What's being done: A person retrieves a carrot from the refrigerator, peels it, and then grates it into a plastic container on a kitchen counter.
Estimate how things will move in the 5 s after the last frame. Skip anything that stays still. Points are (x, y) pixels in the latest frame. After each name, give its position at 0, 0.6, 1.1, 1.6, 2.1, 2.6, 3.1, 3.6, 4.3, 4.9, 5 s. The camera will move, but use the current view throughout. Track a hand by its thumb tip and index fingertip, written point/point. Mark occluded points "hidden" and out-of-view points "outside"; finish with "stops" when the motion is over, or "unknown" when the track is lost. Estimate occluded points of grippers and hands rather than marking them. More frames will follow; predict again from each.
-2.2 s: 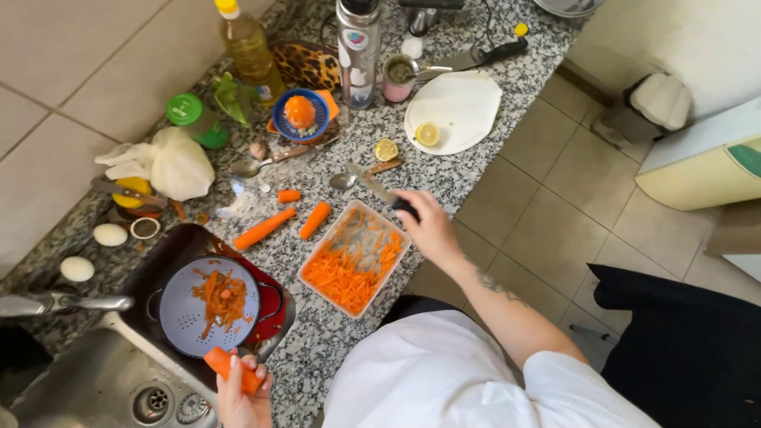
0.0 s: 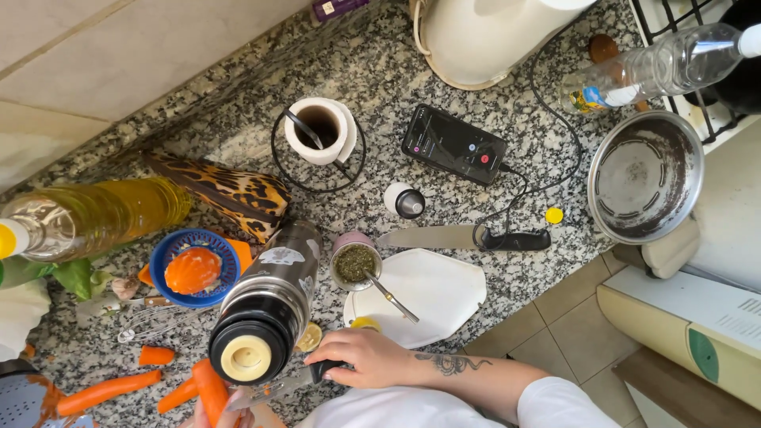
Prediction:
thick carrot piece: (210, 390) (206, 427) outside outside outside outside outside outside outside outside outside
black-handled peeler knife: (291, 383) (297, 413) outside outside outside outside outside outside outside outside outside
left hand: (244, 389)/(214, 360) outside/(228, 410) outside/(222, 424) outside outside outside outside outside outside outside outside
right hand: (325, 371)/(307, 361) (335, 404)/(313, 393) outside outside outside outside outside outside outside outside outside

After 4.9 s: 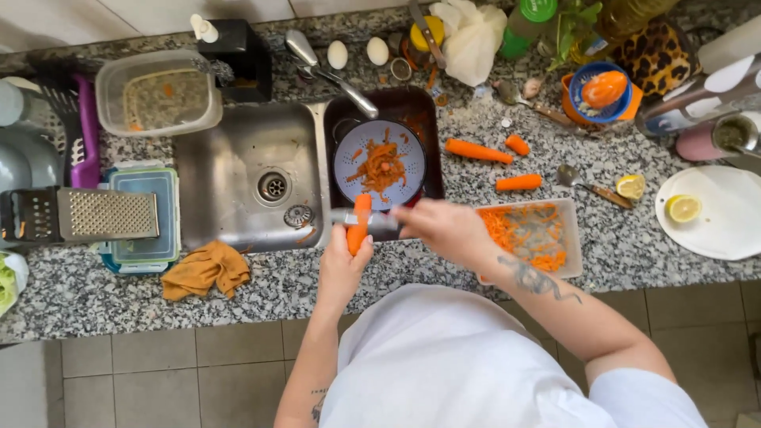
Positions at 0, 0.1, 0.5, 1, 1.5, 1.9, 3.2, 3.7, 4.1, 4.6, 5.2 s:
black-handled peeler knife: (383, 220) (410, 167) (387, 213) (380, 222) (379, 227) (389, 196) (378, 226) (381, 205) (398, 177) (394, 184) (384, 203)
left hand: (369, 238)/(358, 233) (371, 237)/(363, 232) (369, 236)/(368, 227) (367, 240)/(355, 226) (364, 235)/(361, 230) (363, 238)/(361, 235) (367, 237)/(371, 228) (366, 240)/(363, 235) (359, 235)/(370, 234) (344, 232)/(369, 237) (359, 235)/(373, 240)
right hand: (405, 221)/(404, 210) (423, 188)/(422, 176) (411, 228)/(403, 210) (405, 231)/(398, 212) (402, 238)/(393, 219) (410, 214)/(404, 196) (402, 230)/(393, 213) (403, 217)/(401, 201) (417, 196)/(411, 183) (414, 204)/(406, 189) (411, 212)/(404, 196)

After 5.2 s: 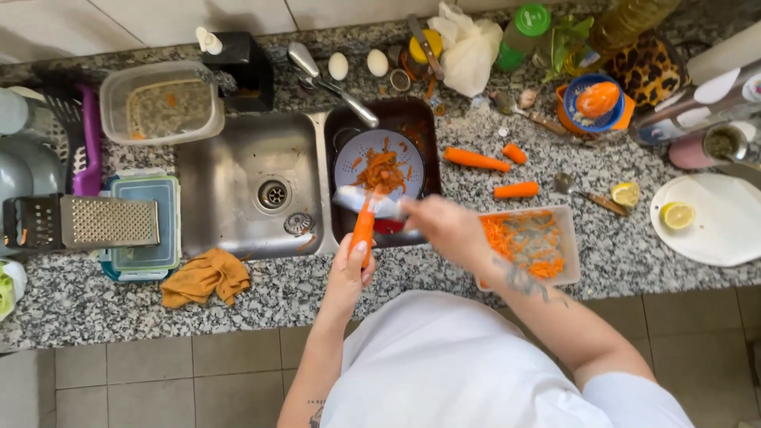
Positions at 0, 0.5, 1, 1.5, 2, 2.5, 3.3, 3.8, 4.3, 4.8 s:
thick carrot piece: (363, 234) (377, 229) (390, 224) (325, 214) (488, 180) (537, 194) (380, 138) (361, 130) (384, 127) (363, 166)
black-handled peeler knife: (385, 207) (410, 186) (441, 220) (553, 264) (600, 238) stops
left hand: (362, 238)/(375, 243) (383, 245)/(371, 217) (428, 237)/(405, 223) (354, 213)/(339, 215) (497, 188)/(486, 183) (548, 214)/(534, 185) (313, 68)/(309, 28) (315, 59)/(306, 40) (313, 73)/(310, 36) (374, 176)/(366, 155)
right hand: (412, 215)/(405, 199) (428, 210)/(427, 190) (456, 245)/(458, 230) (557, 282)/(570, 271) (607, 268)/(619, 247) (545, 209)/(547, 185) (375, 152)/(378, 136) (357, 134)/(367, 117) (379, 138)/(390, 119) (396, 172)/(405, 150)

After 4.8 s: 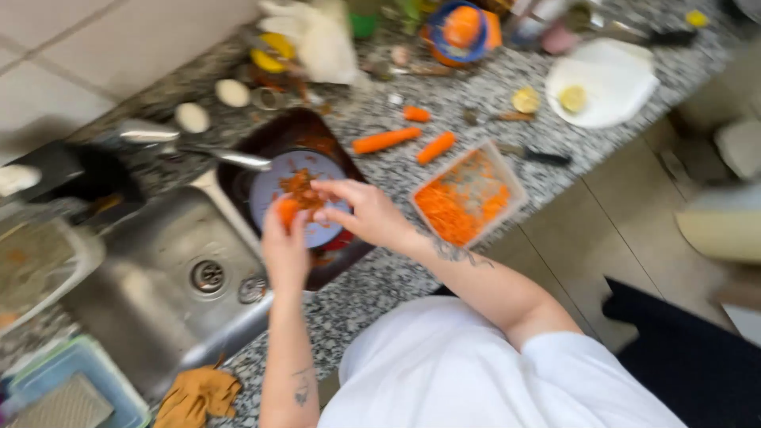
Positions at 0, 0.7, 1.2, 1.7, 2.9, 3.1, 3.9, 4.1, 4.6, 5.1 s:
thick carrot piece: (288, 213) (338, 246) (373, 246) (364, 245) (280, 268) (276, 266) (300, 264) (306, 245) (318, 102) (318, 97)
black-handled peeler knife: (530, 155) (564, 152) (375, 224) (355, 231) (329, 215) (335, 229) (312, 200) (331, 183) (570, 150) (553, 166)
left hand: (304, 216)/(284, 200) (339, 241)/(336, 228) (375, 257)/(368, 236) (363, 260)/(366, 236) (304, 240)/(287, 249) (295, 239)/(279, 244) (319, 246)/(309, 250) (326, 223)/(319, 230) (332, 101)/(307, 80) (332, 94)/(311, 74)
right hand: (325, 209)/(321, 181) (568, 166)/(569, 148) (391, 266)/(396, 237) (371, 265)/(380, 236) (337, 221)/(358, 217) (326, 233)/(342, 229) (322, 213)/(322, 193) (351, 198)/(347, 181) (563, 163)/(563, 162) (549, 166)/(551, 160)

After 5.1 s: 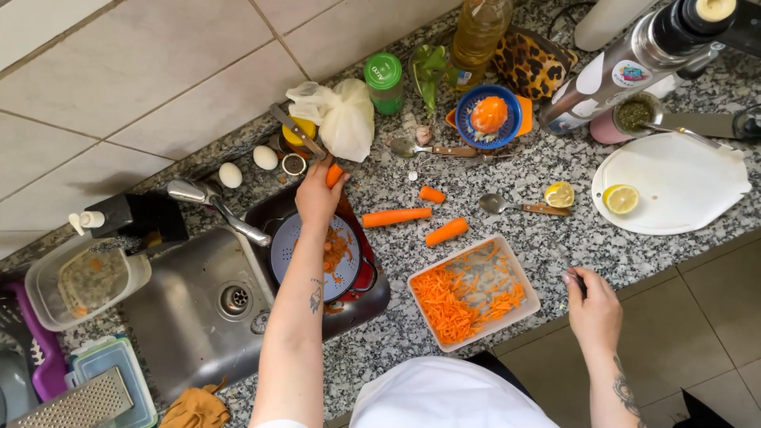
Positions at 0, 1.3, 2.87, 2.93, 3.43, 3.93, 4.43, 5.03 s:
thick carrot piece: (334, 176) (321, 246) (422, 321) (410, 322) (447, 321) (578, 327) (599, 310) (518, 288)
black-handled peeler knife: (575, 281) (556, 266) (567, 269) stops
metal box grater: (69, 407) (69, 407) (69, 407) (69, 407) (70, 410) (199, 423) (488, 304) (474, 325)
left hand: (347, 174)/(331, 154) (335, 246)/(322, 233) (232, 377)/(219, 355) (174, 403)/(151, 398) outside outside (553, 369)/(520, 368) (540, 381)/(508, 391)
right hand: (570, 280)/(575, 273) (561, 283)/(564, 259) (439, 322)/(436, 314) (425, 321)/(424, 316) (464, 324)/(461, 316) (604, 336)/(595, 333) (607, 314)/(609, 298) (503, 294)/(515, 272)

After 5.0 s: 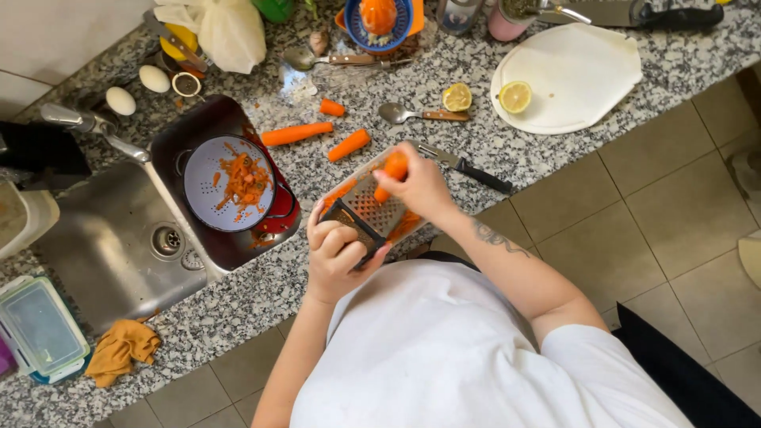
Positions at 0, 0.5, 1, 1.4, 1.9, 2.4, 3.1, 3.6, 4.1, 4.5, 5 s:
thick carrot piece: (391, 175) (380, 189) (393, 165) (387, 183) (379, 146) (350, 133) (336, 121) (330, 118) (338, 120) (341, 119) (325, 127)
metal box grater: (361, 219) (349, 208) (351, 196) (348, 197) (330, 167) (302, 154) (295, 141) (291, 140) (293, 145) (292, 141) (286, 148)
plastic container of grated carrot: (376, 202) (376, 202) (376, 202) (376, 202) (363, 167) (343, 155) (322, 143) stops
left hand: (385, 243)/(359, 257) (375, 236)/(351, 249) (374, 224)/(351, 239) (375, 226)/(352, 241) (360, 193)/(334, 209) (334, 169)/(293, 146) (331, 158)/(290, 162) (328, 157)/(282, 163) (328, 161)/(282, 170) (327, 159)/(281, 165) (326, 162)/(279, 172)
right hand: (374, 179)/(391, 161) (365, 189)/(375, 179) (380, 168)/(388, 159) (374, 182)/(383, 174) (367, 141)/(377, 135) (336, 128)/(350, 127) (325, 117)/(333, 112) (317, 119)/(325, 115) (324, 117)/(335, 115) (327, 120)/(336, 118) (308, 132)/(320, 129)

